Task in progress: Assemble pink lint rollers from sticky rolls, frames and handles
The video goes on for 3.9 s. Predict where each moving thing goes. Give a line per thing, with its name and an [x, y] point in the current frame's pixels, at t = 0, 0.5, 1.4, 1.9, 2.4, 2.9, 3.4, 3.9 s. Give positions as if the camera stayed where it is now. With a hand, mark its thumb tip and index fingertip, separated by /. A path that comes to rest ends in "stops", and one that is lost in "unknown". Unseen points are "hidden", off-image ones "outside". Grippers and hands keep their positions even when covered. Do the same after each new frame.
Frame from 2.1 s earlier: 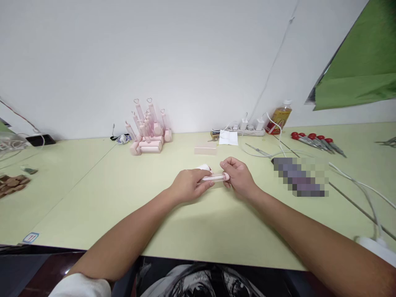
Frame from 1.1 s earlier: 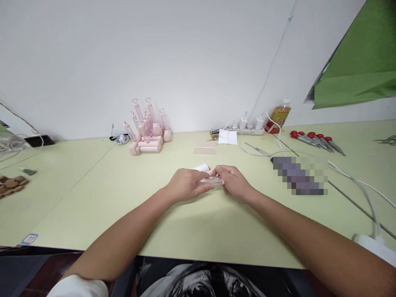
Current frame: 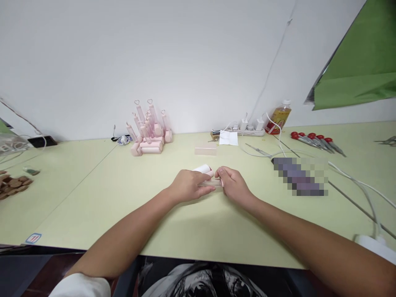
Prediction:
pink lint roller frame: [210, 174] [206, 176] [200, 171] [203, 172] [208, 176] [210, 174] [201, 167] [192, 164]
translucent pink handle with heart loop: [212, 183] [213, 160] [209, 178] [210, 177] [212, 181] [214, 180] [209, 179] [208, 174]
white sticky roll: [203, 169] [201, 169] [196, 163] [199, 164] [202, 169] [203, 167] [194, 162] [186, 160]
left hand: [214, 189]/[212, 180] [205, 171]/[193, 152] [201, 168]/[200, 169] [204, 170]/[201, 170] [209, 180]/[208, 173] [210, 179]/[207, 172] [200, 171]/[197, 167] [193, 166]/[192, 165]
right hand: [219, 169]/[217, 180] [219, 162]/[218, 165] [208, 182]/[214, 188] [208, 182]/[207, 184] [209, 186]/[212, 188] [209, 184]/[215, 187] [210, 185]/[217, 187] [210, 176]/[210, 181]

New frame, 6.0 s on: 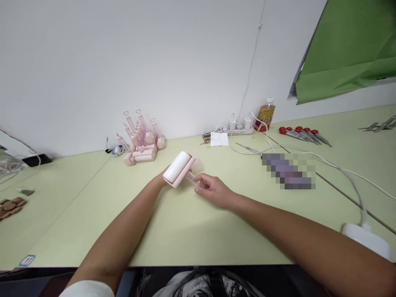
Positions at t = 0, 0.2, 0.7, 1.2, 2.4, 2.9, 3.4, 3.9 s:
pink lint roller frame: [184, 172] [179, 180] [184, 175] [184, 176] [163, 161] [154, 159] [156, 153] [156, 152]
translucent pink handle with heart loop: [197, 181] [193, 186] [196, 182] [196, 183] [171, 153] [152, 148] hidden hidden
white sticky roll: [176, 167] [171, 176] [177, 171] [178, 171] hidden hidden hidden hidden
translucent pink roller cover: [197, 165] [166, 167] [170, 165] [176, 169] [166, 165] [158, 161] [160, 154] [160, 152]
left hand: [190, 171]/[189, 169] [171, 167]/[172, 166] [169, 167]/[171, 162] [174, 171]/[177, 162] [163, 167]/[156, 159] [158, 161]/[147, 163] [161, 154]/[150, 157] [161, 152]/[151, 156]
right hand: [195, 189]/[195, 186] [195, 193]/[193, 188] [197, 189]/[195, 183] [197, 189]/[194, 184] [203, 173]/[197, 177] [198, 179]/[195, 181] [198, 182]/[195, 183] [197, 183]/[195, 183]

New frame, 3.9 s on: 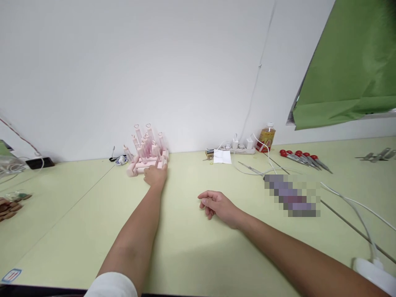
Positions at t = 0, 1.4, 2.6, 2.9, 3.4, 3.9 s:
translucent pink roller cover: [165, 164] [160, 172] stops
left hand: [165, 165]/[155, 168] [165, 194]/[163, 183] [162, 186]/[161, 189] [166, 188]/[165, 193] [163, 187]/[163, 191] [162, 187]/[162, 190]
right hand: [201, 200]/[198, 200] [221, 187]/[220, 177] [228, 180]/[228, 180] stops

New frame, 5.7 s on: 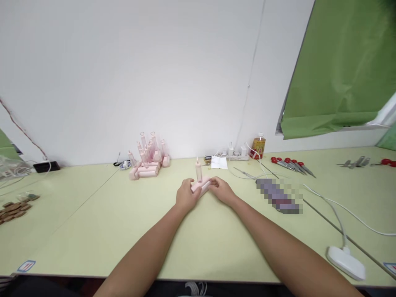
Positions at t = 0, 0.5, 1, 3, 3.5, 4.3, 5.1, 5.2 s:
pink lint roller frame: [200, 184] [192, 179] [191, 178] [194, 177] [194, 178] [194, 178] [199, 179] [203, 181]
translucent pink handle with heart loop: [199, 171] [179, 177] [176, 179] [177, 177] [177, 177] [178, 177] [182, 180] [188, 180]
white sticky roll: hidden hidden hidden [201, 179] [201, 180] [201, 180] [206, 180] [210, 179]
translucent pink roller cover: [204, 188] [199, 180] stops
black smartphone: [278, 196] [278, 196] [278, 196] hidden [273, 169] [271, 171] [273, 190] [273, 190]
left hand: [199, 187]/[196, 184] [195, 179]/[195, 189] [195, 179]/[195, 183] [197, 181]/[196, 183] [197, 182]/[195, 184] [197, 182]/[195, 184] [202, 186]/[202, 186] [205, 193]/[205, 188]
right hand: [210, 186]/[208, 183] [204, 183]/[205, 176] [201, 184]/[205, 175] unknown

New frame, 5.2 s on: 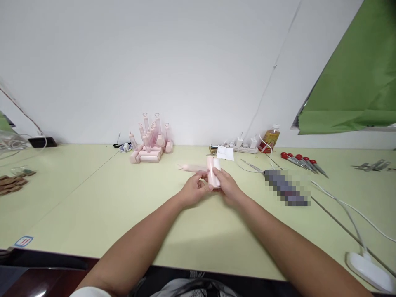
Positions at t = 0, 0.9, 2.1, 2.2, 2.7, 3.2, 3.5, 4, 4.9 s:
pink lint roller frame: [210, 172] [217, 191] [211, 187] [211, 187] [210, 185] [208, 194] stops
translucent pink handle with heart loop: [194, 168] [213, 210] [219, 209] [219, 209] [212, 207] [212, 217] stops
white sticky roll: [217, 169] [212, 183] [205, 180] [205, 181] [204, 178] [202, 174] [203, 175] [201, 177] [200, 173]
left hand: [211, 184]/[210, 178] [206, 178]/[199, 180] [201, 176]/[196, 178] [201, 177]/[195, 178] [198, 172]/[194, 173] [194, 166]/[187, 168] [196, 167]/[189, 169] [196, 166]/[189, 170] [195, 166]/[186, 171]
right hand: [212, 169]/[210, 172] [212, 180]/[208, 176] [210, 174]/[210, 178] [209, 174]/[209, 178] [215, 174]/[210, 173] [213, 179]/[211, 174] [212, 178]/[211, 174] [210, 181]/[210, 176] [211, 177]/[209, 170]

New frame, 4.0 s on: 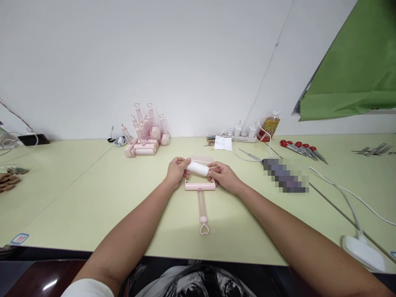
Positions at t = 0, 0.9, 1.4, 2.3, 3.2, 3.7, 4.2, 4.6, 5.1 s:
white sticky roll: [198, 169] [197, 165] [198, 167] [203, 169] [211, 157] [212, 158] [226, 149] [223, 152] [223, 152]
round pink end cap: hidden hidden hidden [191, 168] [194, 174] [199, 174] stops
left hand: [192, 158]/[185, 162] [191, 158]/[182, 163] [192, 158]/[182, 162] [196, 162]/[192, 167] [194, 159]/[196, 163] [194, 163]/[192, 169] [201, 164]/[201, 153] [195, 164]/[198, 153] [201, 174]/[200, 174]
right hand: [207, 173]/[207, 168] [208, 169]/[207, 161] [207, 170]/[206, 163] [210, 169]/[209, 167] [214, 166]/[213, 160] [217, 164]/[216, 161] [235, 144]/[238, 147] [227, 146]/[229, 146] [232, 144]/[231, 144]

